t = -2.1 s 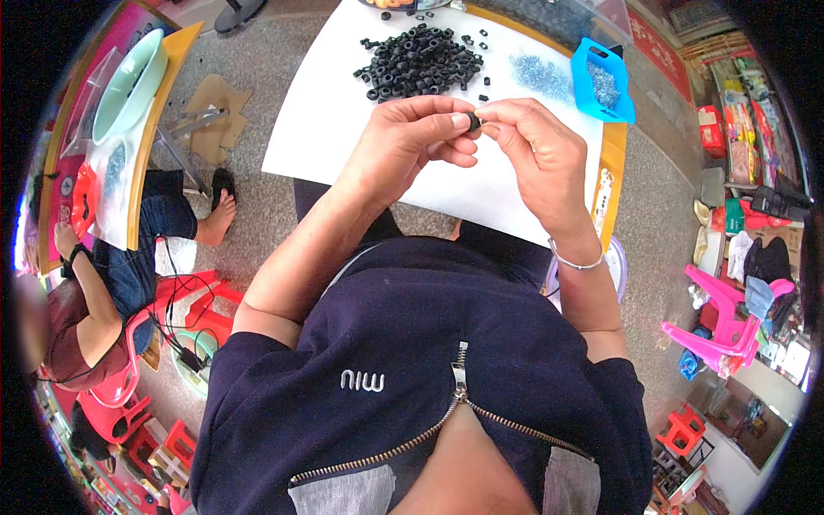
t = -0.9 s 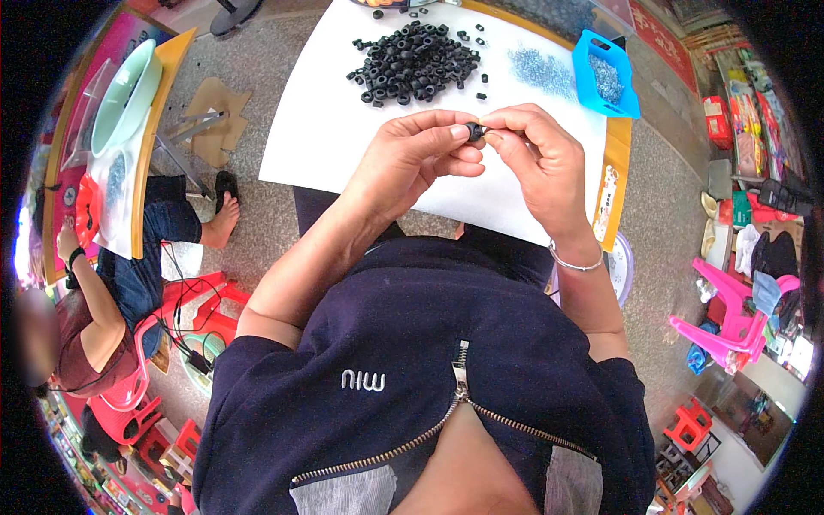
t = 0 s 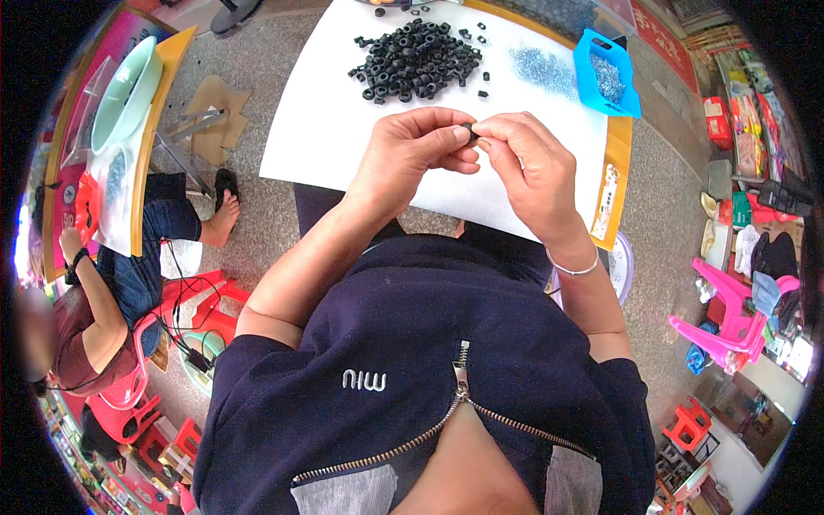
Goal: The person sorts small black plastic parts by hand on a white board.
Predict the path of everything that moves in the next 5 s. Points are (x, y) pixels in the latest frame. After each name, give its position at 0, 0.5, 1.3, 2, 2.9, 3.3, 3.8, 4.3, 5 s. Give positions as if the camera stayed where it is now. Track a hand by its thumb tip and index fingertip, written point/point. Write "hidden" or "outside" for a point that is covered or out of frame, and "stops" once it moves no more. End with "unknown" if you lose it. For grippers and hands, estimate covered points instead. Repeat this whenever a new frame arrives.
left hand: (462, 129)/(471, 120) (468, 136)/(476, 125) (468, 132)/(485, 127) (466, 128)/(484, 123) (469, 132)/(478, 119) (481, 140)/(487, 131) (475, 130)/(490, 129) (478, 130)/(489, 143) (435, 101)/(458, 115)
right hand: (490, 140)/(486, 129) (490, 144)/(487, 136) (503, 143)/(499, 130) (510, 142)/(503, 129) (495, 143)/(495, 130) (487, 147)/(486, 132) (496, 123)/(486, 111) (480, 121)/(463, 114) outside

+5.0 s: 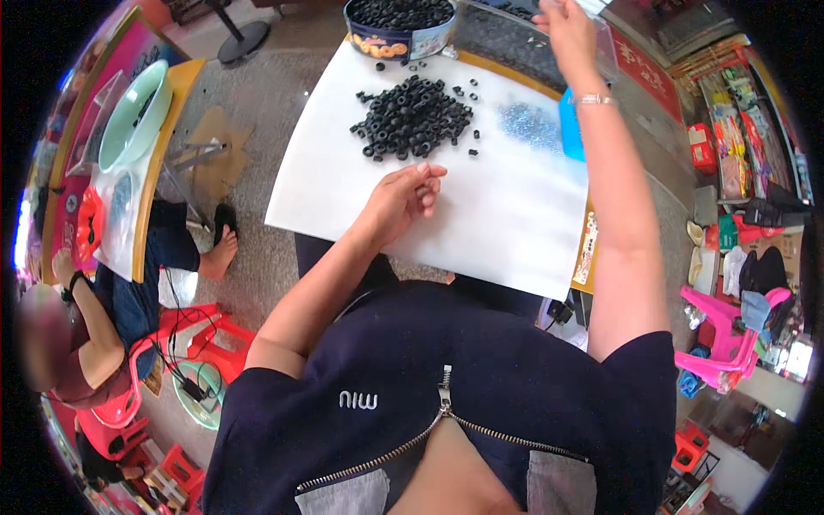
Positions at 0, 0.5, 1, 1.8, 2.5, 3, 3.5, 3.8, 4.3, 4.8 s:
black plastic barrel housing: hidden hidden (440, 158) (422, 181) (427, 186) (427, 186) (427, 185) (429, 184) stops
tiny metal spring: hidden hidden hidden hidden hidden hidden hidden (510, 169) (445, 180) hidden
left hand: (423, 161)/(444, 173) (419, 169)/(438, 173) (413, 167)/(431, 167) (415, 178)/(425, 169) (419, 186)/(431, 176) (421, 185)/(433, 176) (418, 183)/(431, 174) (420, 183)/(432, 173) (419, 178)/(432, 169) (426, 182)/(439, 173)
right hand: (545, 6)/(543, 6) (430, 154)/(427, 140) (445, 167)/(444, 155) (507, 166)/(509, 159) (515, 161)/(515, 150) (508, 175)/(507, 162) (519, 186)/(522, 176) (513, 174)/(515, 168) (452, 184)/(453, 182) (444, 185)/(449, 184)

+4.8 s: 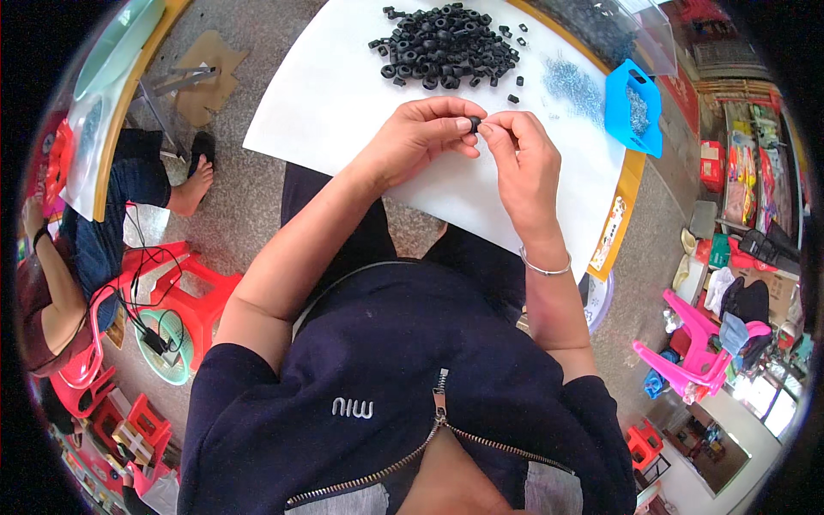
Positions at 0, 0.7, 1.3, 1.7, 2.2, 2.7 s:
small black plastic plunger insert: (512, 98) (512, 98) (510, 103) (494, 117) (488, 111) (485, 117)
right hand: (487, 128)/(492, 129) (502, 119)/(505, 121) (511, 106)/(505, 97) (504, 122)/(497, 109) (495, 120)/(495, 108) (491, 123)/(488, 112)

